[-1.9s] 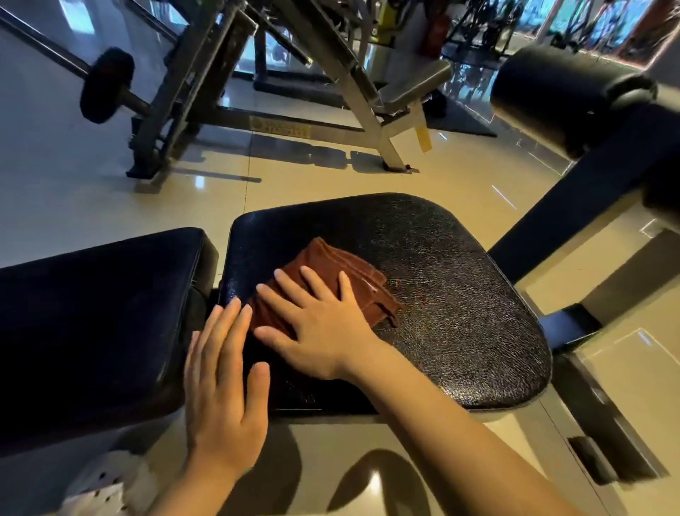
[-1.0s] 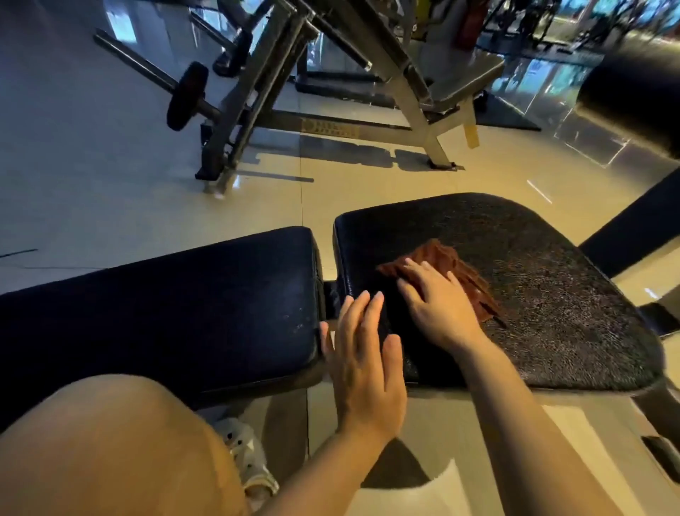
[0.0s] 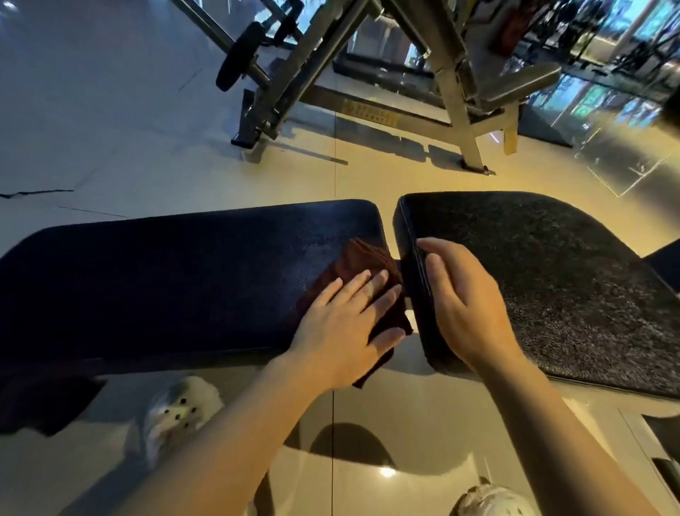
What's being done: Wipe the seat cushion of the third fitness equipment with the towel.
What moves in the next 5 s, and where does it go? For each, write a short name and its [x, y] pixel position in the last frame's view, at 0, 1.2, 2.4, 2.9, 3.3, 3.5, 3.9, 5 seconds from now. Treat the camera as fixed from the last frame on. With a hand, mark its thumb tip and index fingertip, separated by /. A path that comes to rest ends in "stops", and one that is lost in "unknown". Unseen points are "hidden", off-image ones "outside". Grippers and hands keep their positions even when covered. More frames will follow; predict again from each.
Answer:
reddish-brown towel: [356, 296] [267, 298] [121, 306] [124, 231] [9, 282] [6, 317] [101, 307] [129, 299]
left hand: [402, 321]/[403, 275] [299, 308]/[284, 270] [149, 302]/[139, 273] [133, 218]/[122, 209] [19, 277]/outside [31, 309]/outside [156, 309]/[136, 283] [145, 302]/[139, 284]
right hand: [429, 257]/[414, 238] [299, 293]/[298, 272] [166, 275]/[180, 255] [166, 289]/[189, 267] [154, 272]/[173, 245] [155, 277]/[172, 246] [217, 253]/[225, 243] [264, 307]/[281, 298]

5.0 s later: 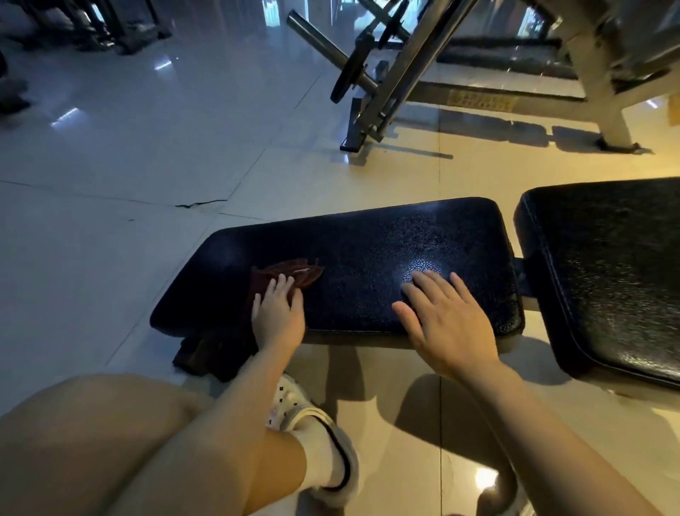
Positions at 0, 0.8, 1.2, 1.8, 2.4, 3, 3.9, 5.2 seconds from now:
reddish-brown towel: [283, 285] outside outside outside outside outside hidden hidden
left hand: [294, 288]/[288, 274] outside outside outside outside outside outside unknown
right hand: [394, 298]/[402, 292] outside outside outside outside outside unknown

